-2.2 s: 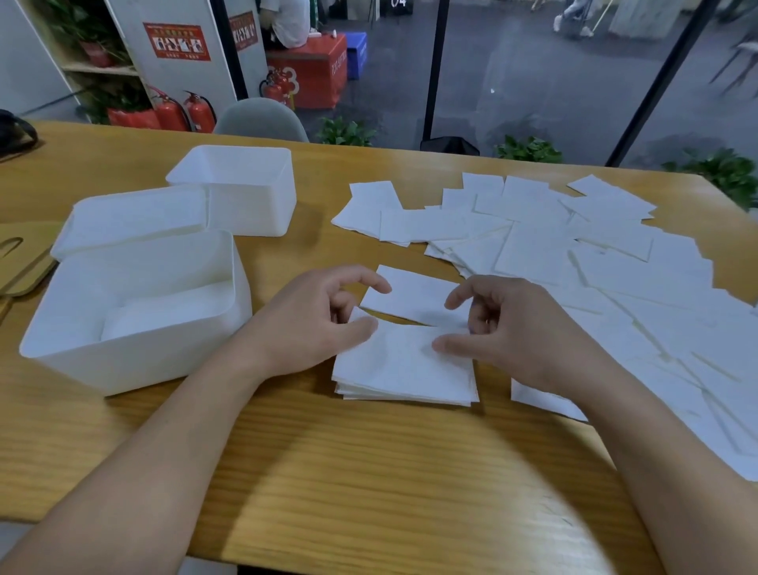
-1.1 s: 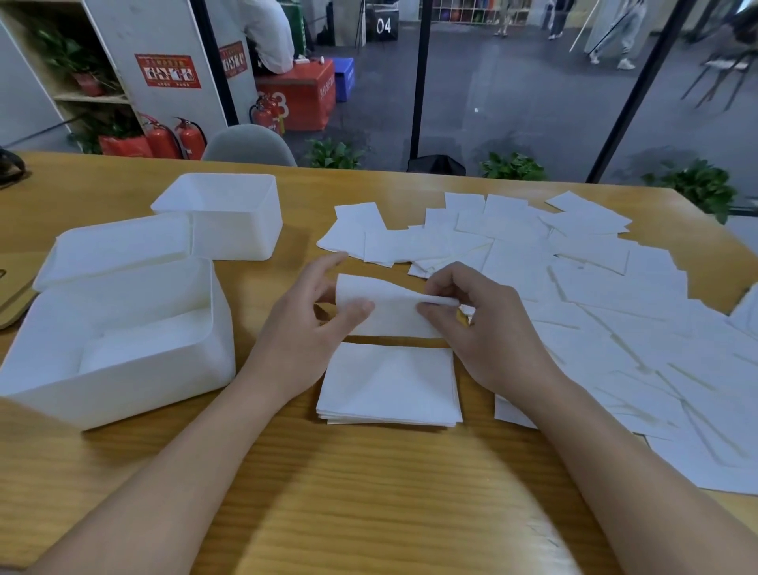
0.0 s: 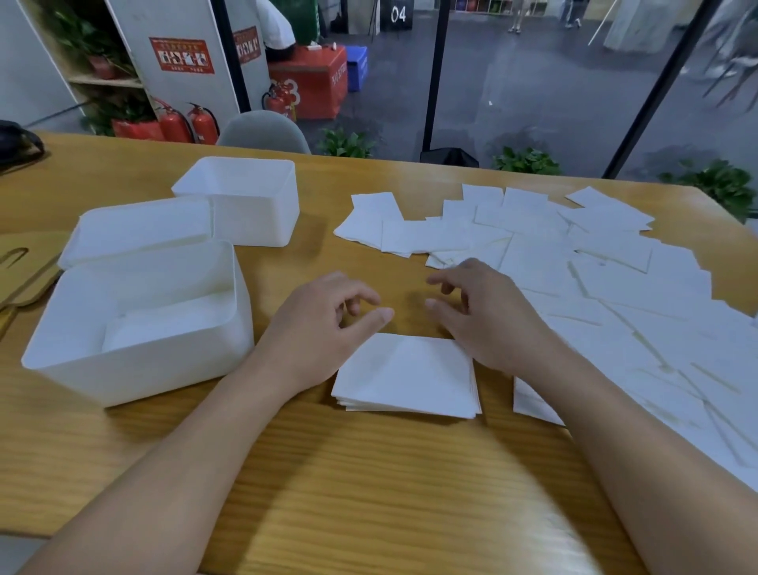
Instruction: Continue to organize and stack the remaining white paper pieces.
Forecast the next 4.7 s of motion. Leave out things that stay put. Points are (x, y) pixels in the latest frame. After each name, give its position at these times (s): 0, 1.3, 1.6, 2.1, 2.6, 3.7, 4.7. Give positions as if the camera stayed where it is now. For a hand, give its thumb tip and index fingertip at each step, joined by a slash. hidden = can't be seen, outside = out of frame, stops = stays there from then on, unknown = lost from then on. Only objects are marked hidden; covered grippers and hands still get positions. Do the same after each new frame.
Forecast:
white paper piece: (419, 235) (402, 307) (405, 283) (406, 371) (406, 371) (406, 371) hidden
white paper piece: (377, 209) (360, 259) (363, 259) (363, 259) (364, 276) (404, 307) (409, 371)
white paper piece: (358, 229) (358, 229) (358, 229) (358, 229) (358, 229) (358, 229) (378, 283)
left hand: (388, 310)/(382, 306) (372, 302)/(371, 263) (365, 269)/(367, 278) (367, 328)/(382, 306) (344, 284)/(355, 260) (387, 283)/(394, 287) (366, 288)/(369, 295)
right hand: (426, 299)/(424, 280) (432, 301)/(434, 310) (439, 270)/(434, 275) (443, 339)/(439, 328) (418, 333)/(427, 329) (447, 297)/(442, 304) (440, 324)/(457, 329)

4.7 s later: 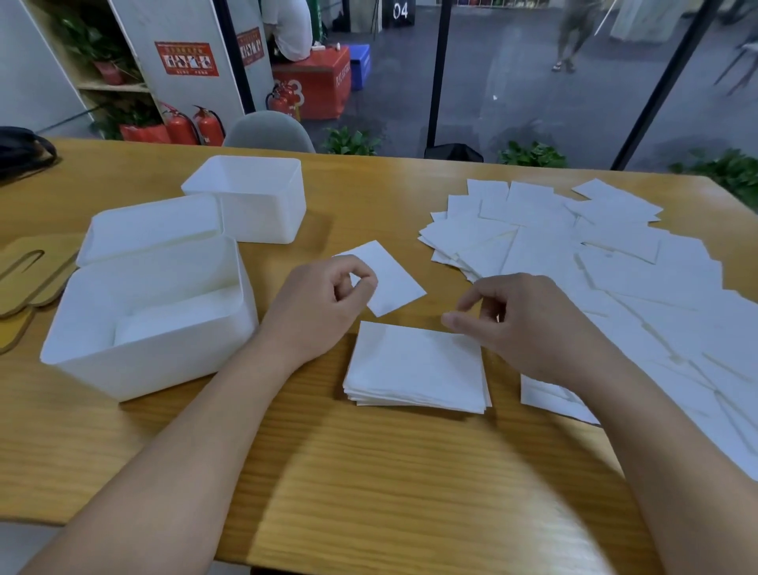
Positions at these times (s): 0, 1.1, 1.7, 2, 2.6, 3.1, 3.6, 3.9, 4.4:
white paper piece: (385, 279) (396, 284) (428, 300) (415, 328) (418, 362) stops
white paper piece: hidden hidden hidden hidden (485, 279) (481, 278) (473, 270) (442, 291) (415, 298)
left hand: (373, 283)/(376, 290) (375, 278)/(367, 264) (411, 286)/(401, 248) (397, 273)/(395, 256) (406, 321)/(401, 311) (407, 317)/(405, 321) (407, 321)/(408, 326) (394, 276)/(407, 262) (396, 274)/(391, 239)
right hand: (447, 317)/(464, 322) (445, 312)/(452, 318) (456, 276)/(459, 246) (454, 301)/(450, 270) (460, 283)/(472, 263) (471, 283)/(475, 270) (487, 261)/(487, 275) (431, 291)/(436, 297) (437, 277)/(435, 245)

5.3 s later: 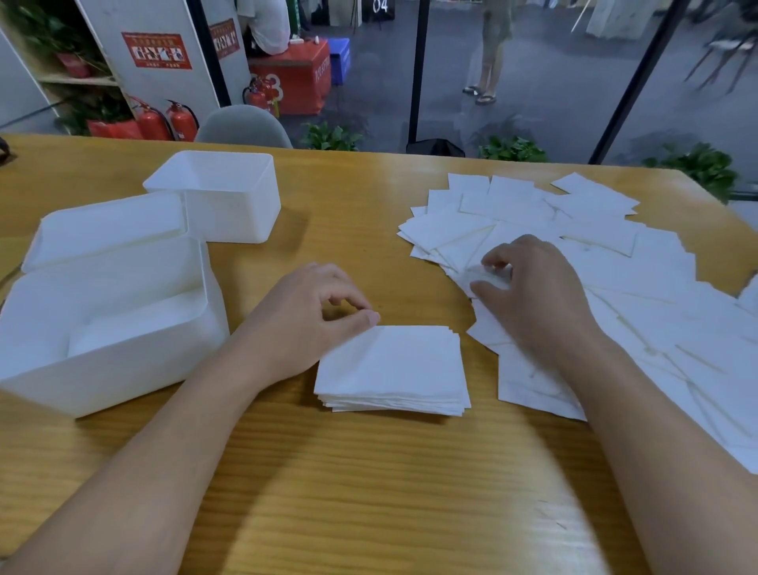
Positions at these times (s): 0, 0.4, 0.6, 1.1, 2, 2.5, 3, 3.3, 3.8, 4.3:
stack of white paper pieces: (394, 370) (394, 370) (394, 370) (394, 370) (394, 370) (398, 373) (395, 389) (397, 376) (399, 386) (395, 408)
white paper piece: (480, 279) (477, 283) (476, 283) (474, 273) (395, 316) (401, 366) hidden hidden hidden hidden
left hand: (377, 317)/(372, 323) (379, 322)/(378, 331) (381, 322)/(382, 330) (380, 298)/(391, 287) (360, 278)/(365, 236) (370, 334)/(359, 291) (385, 378)/(336, 261) (371, 376)/(325, 271) (364, 402)/(310, 291) (382, 403)/(316, 301)
right hand: (477, 280)/(485, 266) (490, 273)/(491, 273) (490, 268)/(492, 276) (483, 256)/(484, 270) (430, 297)/(420, 276) (425, 346)/(428, 303) (410, 397)/(426, 380) (423, 376)/(428, 306) (412, 394)/(437, 296) (428, 365)/(439, 317)

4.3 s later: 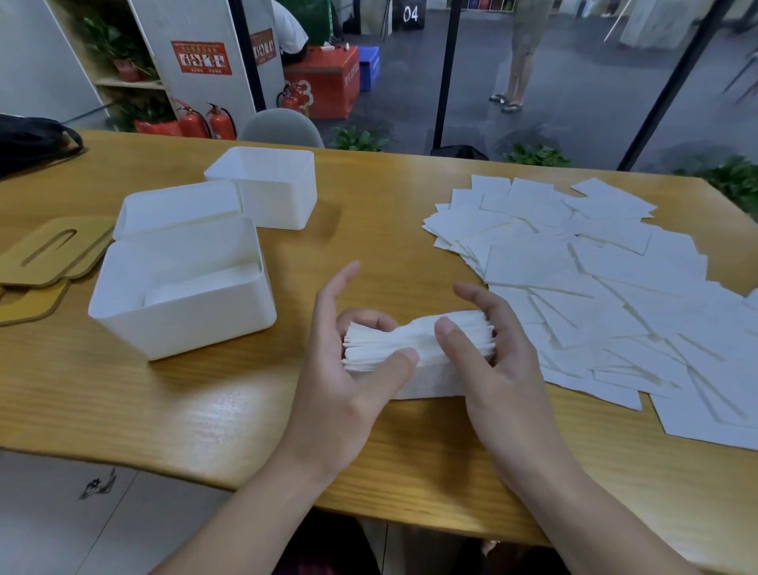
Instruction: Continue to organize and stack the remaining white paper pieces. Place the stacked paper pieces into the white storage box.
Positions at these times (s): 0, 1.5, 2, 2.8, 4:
stack of white paper pieces: (419, 354) (414, 374) (342, 368) (172, 253) (219, 271)
left hand: (409, 350)/(358, 267) (382, 366)/(340, 276) (292, 338)/(243, 270) (130, 239)/(111, 244) (235, 231)/(244, 230)
right hand: (449, 320)/(459, 285) (438, 369)/(451, 311) (377, 328)/(391, 274) (219, 238)/(211, 236) (240, 229)/(256, 221)

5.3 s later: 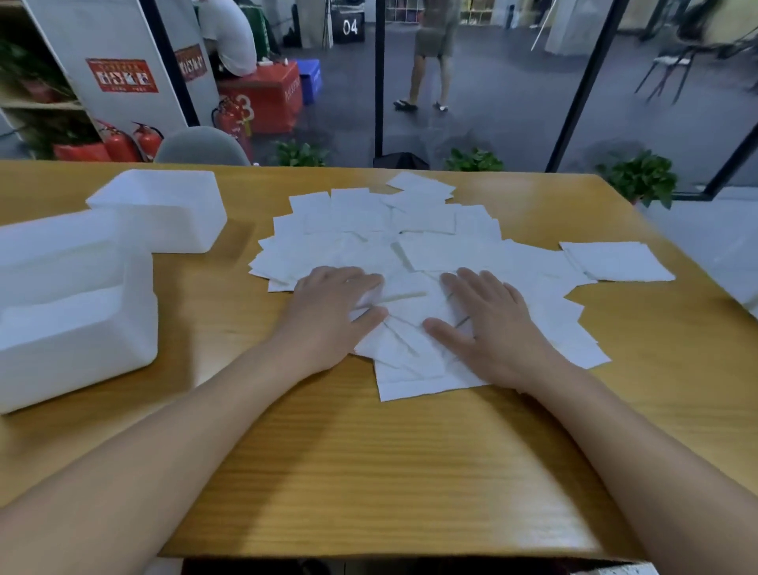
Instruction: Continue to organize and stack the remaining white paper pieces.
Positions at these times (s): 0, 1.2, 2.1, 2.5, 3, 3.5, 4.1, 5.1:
pile of loose white paper pieces: (426, 273) (402, 243) stops
white paper piece: (426, 377) (378, 337) (378, 337) (378, 337) hidden hidden hidden hidden
white paper piece: hidden (377, 294) (374, 290) (402, 327) (393, 360) (397, 364) (397, 364) hidden
white paper piece: hidden hidden hidden hidden hidden (383, 305) (399, 297) (399, 364)
left hand: (382, 305)/(380, 278) (393, 281)/(378, 273) (355, 258)/(363, 253) (367, 288)/(372, 291) (362, 321)/(362, 311) (407, 299)/(387, 295) (390, 273)/(387, 284) (367, 337)/(365, 317)
right hand: (430, 318)/(444, 280) (410, 325)/(399, 309) (420, 277)/(426, 243) (423, 289)/(418, 280) (423, 330)/(430, 321) (421, 328)/(441, 323) (430, 304)/(442, 307) (422, 334)/(419, 315)

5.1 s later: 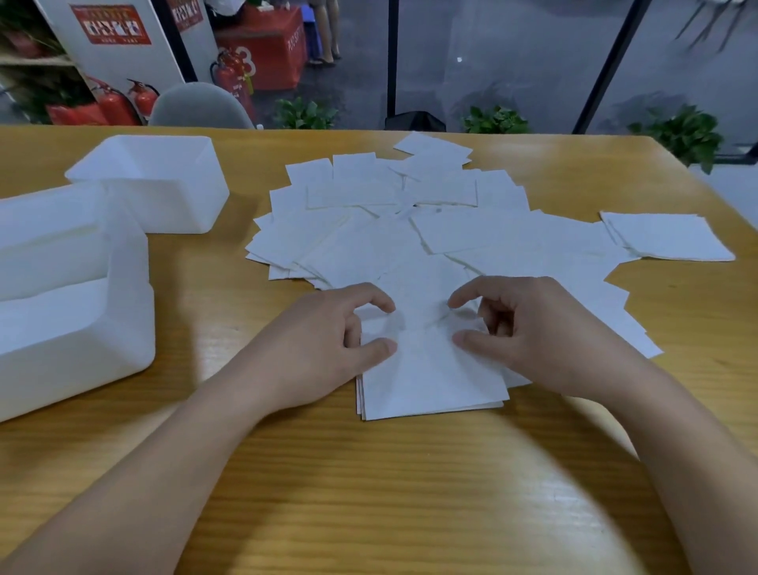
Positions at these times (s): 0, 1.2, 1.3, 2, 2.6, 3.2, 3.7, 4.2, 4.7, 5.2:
white paper piece: (355, 249) (376, 247) (375, 244) (429, 351) (431, 377) (431, 377) (431, 377) hidden hidden hidden
white paper piece: hidden hidden hidden hidden (409, 297) (412, 292) (425, 288) (430, 375) stops
left hand: (395, 340)/(392, 316) (366, 239)/(355, 237) (361, 237)/(354, 251) (399, 315)/(407, 295) (390, 301)/(379, 276) (398, 296)/(380, 288) (376, 263)/(385, 263) (386, 350)/(404, 309) (390, 294)/(375, 296) (388, 279)/(377, 289)
right hand: (459, 336)/(456, 314) (449, 323)/(451, 317) (450, 320)/(450, 313) (455, 309)/(452, 283) (457, 347)/(451, 315) (453, 320)/(452, 298) (458, 287)/(483, 204) (458, 351)/(443, 314) (458, 336)/(436, 309) (453, 329)/(447, 298)

